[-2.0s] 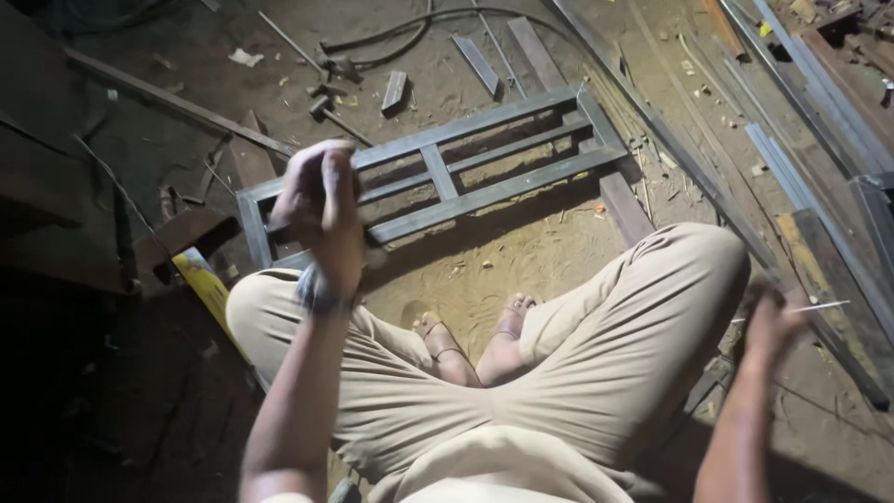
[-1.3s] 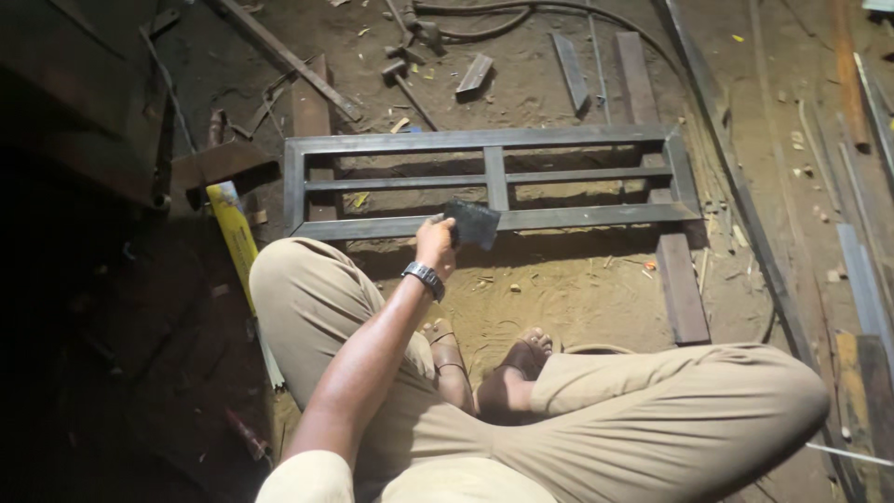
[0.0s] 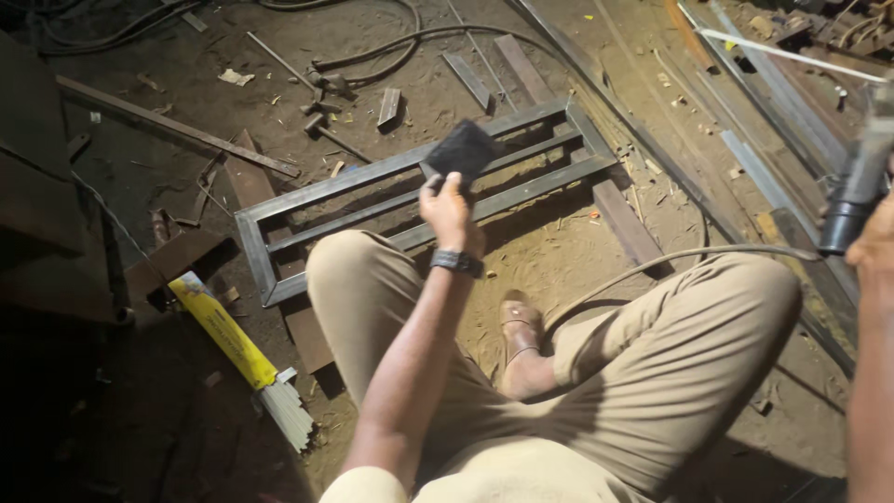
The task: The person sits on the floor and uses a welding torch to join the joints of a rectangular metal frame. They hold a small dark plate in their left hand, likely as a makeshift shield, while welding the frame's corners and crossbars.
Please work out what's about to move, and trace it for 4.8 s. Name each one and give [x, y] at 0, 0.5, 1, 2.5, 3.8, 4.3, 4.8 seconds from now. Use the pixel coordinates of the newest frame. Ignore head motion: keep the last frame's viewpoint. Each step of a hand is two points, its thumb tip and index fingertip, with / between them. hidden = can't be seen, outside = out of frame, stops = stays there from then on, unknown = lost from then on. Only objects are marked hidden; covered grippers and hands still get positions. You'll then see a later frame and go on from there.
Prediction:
dark rectangular welding glass: [462, 154] [415, 131] [368, 107] [593, 162] [530, 140] [502, 120] [519, 154]
welding electrode holder with rod and cable: [863, 168] [665, 139] [601, 150] hidden hidden hidden hidden
left hand: [454, 173]/[444, 173] [400, 155]/[388, 145] [343, 120]/[337, 112] [552, 171]/[550, 162] [497, 157]/[489, 145] [483, 147]/[475, 134] [477, 149]/[468, 135]
right hand: [817, 133]/[856, 95] [653, 166]/[673, 150] [589, 159]/[612, 149] [556, 187]/[591, 164] unknown

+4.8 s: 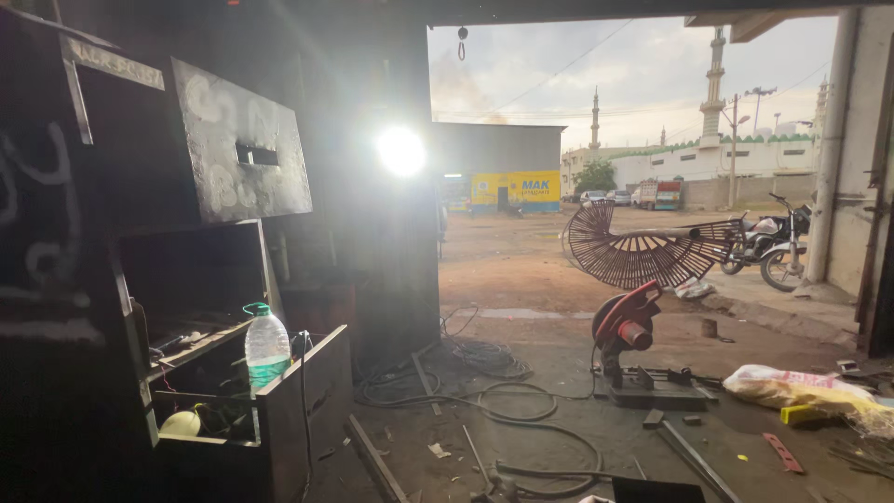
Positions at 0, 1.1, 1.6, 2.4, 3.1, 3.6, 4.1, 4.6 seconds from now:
dark rectangular welding glass: [658, 493] [619, 401] [613, 398] outside outside outside outside [638, 426]
welding electrode holder with rod and cable: hidden [863, 496] [857, 492] [852, 494] [851, 498] [827, 489] [864, 496] [870, 502]
left hand: [605, 468]/[598, 449] [608, 439]/[594, 414] [601, 440]/[588, 416] outside outside outside/[687, 498] outside/[696, 502] [634, 481]/[619, 453]
right hand: [678, 485]/[737, 464] outside outside outside outside outside outside outside

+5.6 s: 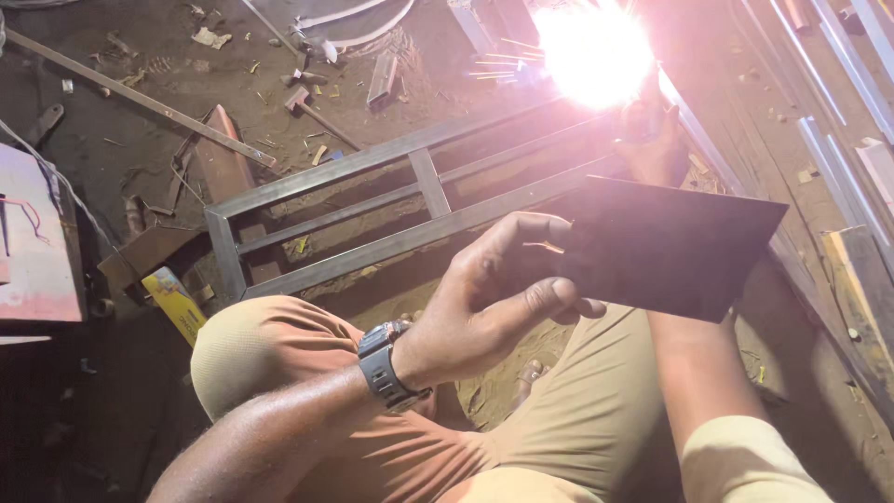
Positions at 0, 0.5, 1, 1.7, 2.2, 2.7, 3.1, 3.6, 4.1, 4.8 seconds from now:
dark rectangular welding glass: [670, 247] [511, 133] [569, 167] [606, 198] [484, 128] [637, 239] [631, 231] [497, 138] [568, 186] [584, 226]
welding electrode holder with rod and cable: [650, 101] [656, 102] [657, 106] [655, 101] [640, 110] [632, 110] [634, 107] [636, 104] [622, 96] [609, 102]
left hand: [562, 286]/[571, 241] [484, 214]/[467, 174] [511, 240]/[502, 192] [526, 261]/[527, 214] [460, 212]/[442, 173] [532, 284]/[538, 235] [531, 285]/[537, 232] [469, 223]/[451, 179] [498, 256]/[496, 204] [502, 281]/[507, 233]
right hand: [615, 136]/[680, 106] [616, 149]/[687, 106] [622, 139]/[684, 113] [626, 143]/[674, 114] [605, 153]/[669, 114] [601, 149]/[658, 113] [609, 142]/[664, 109] [597, 139]/[661, 108] [595, 138]/[653, 106] [578, 144]/[636, 110]

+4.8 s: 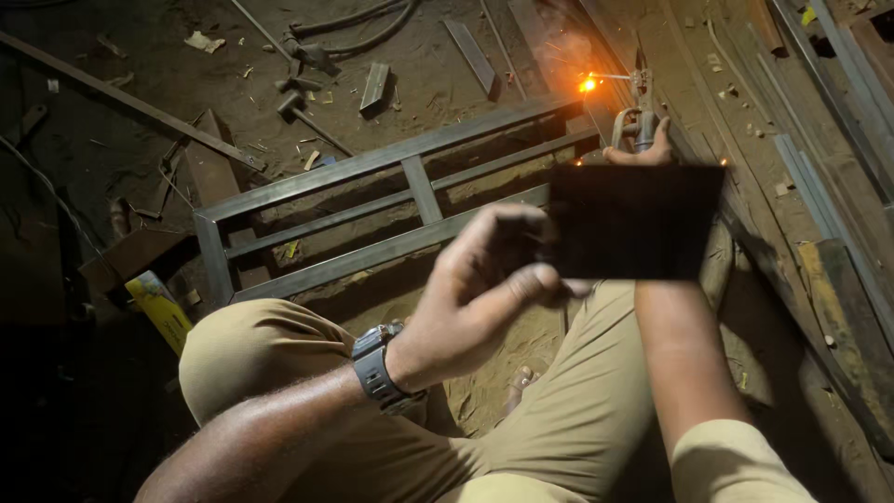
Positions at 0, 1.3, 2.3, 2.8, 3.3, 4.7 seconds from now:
dark rectangular welding glass: [634, 222] [670, 239] [543, 137] [681, 244] [580, 156] [542, 175]
welding electrode holder with rod and cable: [644, 110] [669, 113] [677, 119] [672, 117] [672, 114] [639, 116]
left hand: [546, 272]/[552, 225] [576, 274]/[584, 236] [519, 211]/[506, 171] [582, 276]/[594, 238] [533, 226]/[525, 186] [494, 247]/[487, 203]
right hand: [609, 150]/[670, 120] [633, 157]/[694, 125] [636, 161]/[705, 127] [634, 156]/[696, 117] [644, 143]/[696, 120] [605, 157]/[664, 125]

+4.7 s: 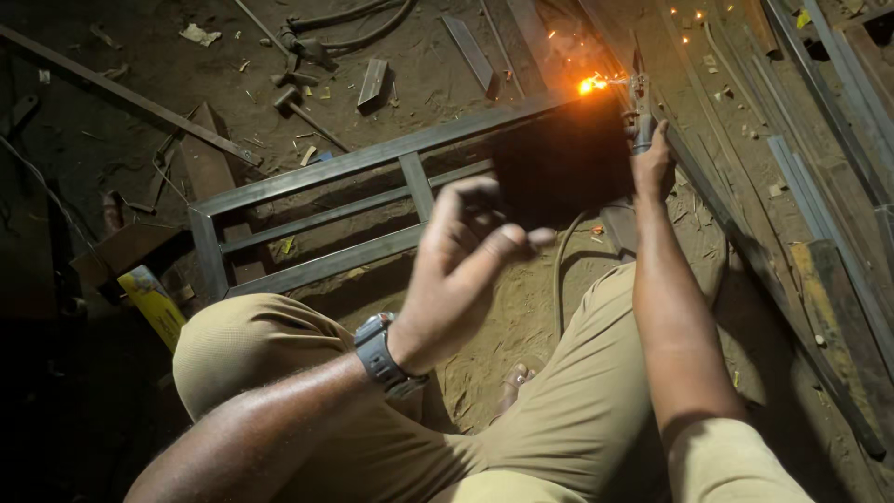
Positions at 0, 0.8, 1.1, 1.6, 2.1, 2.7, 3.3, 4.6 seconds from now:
dark rectangular welding glass: [562, 161] [666, 216] [669, 219] [523, 112] [635, 209] [601, 231] [496, 134] [504, 134]
welding electrode holder with rod and cable: [641, 112] [663, 115] [665, 117] [660, 112] [643, 99] [614, 99] [642, 120] [650, 119]
left hand: [513, 232]/[504, 189] [570, 256]/[582, 220] [577, 258]/[589, 220] [498, 183]/[485, 149] [554, 247]/[563, 211] [510, 273]/[517, 230] [468, 205]/[457, 172] [482, 202]/[467, 166]
right hand: [607, 152]/[665, 121] [628, 157]/[693, 117] [630, 156]/[685, 122] [623, 156]/[689, 121] [611, 143]/[657, 110] [584, 144]/[624, 110] [608, 161]/[672, 127] [616, 162]/[681, 127]

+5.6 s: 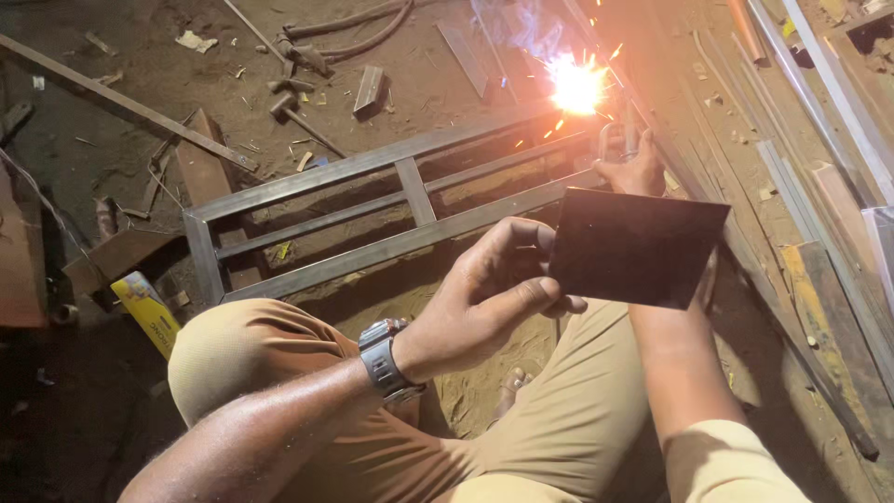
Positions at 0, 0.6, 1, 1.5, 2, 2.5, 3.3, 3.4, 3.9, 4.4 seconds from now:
dark rectangular welding glass: [637, 247] [502, 147] [599, 201] [636, 244] [496, 129] [652, 250] [529, 152] [503, 136] [596, 203] [629, 249]
left hand: [551, 282]/[556, 250] [476, 218]/[462, 181] [529, 253]/[533, 212] [549, 274]/[558, 232] [477, 204]/[460, 170] [557, 286]/[563, 251] [489, 227]/[480, 186] [476, 216]/[465, 178] [525, 258]/[527, 220] [540, 283]/[553, 248]
right hand: [600, 163]/[652, 130] [605, 169]/[666, 134] [608, 163]/[660, 130] [612, 162]/[660, 131] [603, 167]/[666, 131] [616, 163]/[663, 135] [616, 157]/[650, 136] [608, 169]/[667, 133] [618, 168]/[655, 142] [606, 179]/[643, 152]

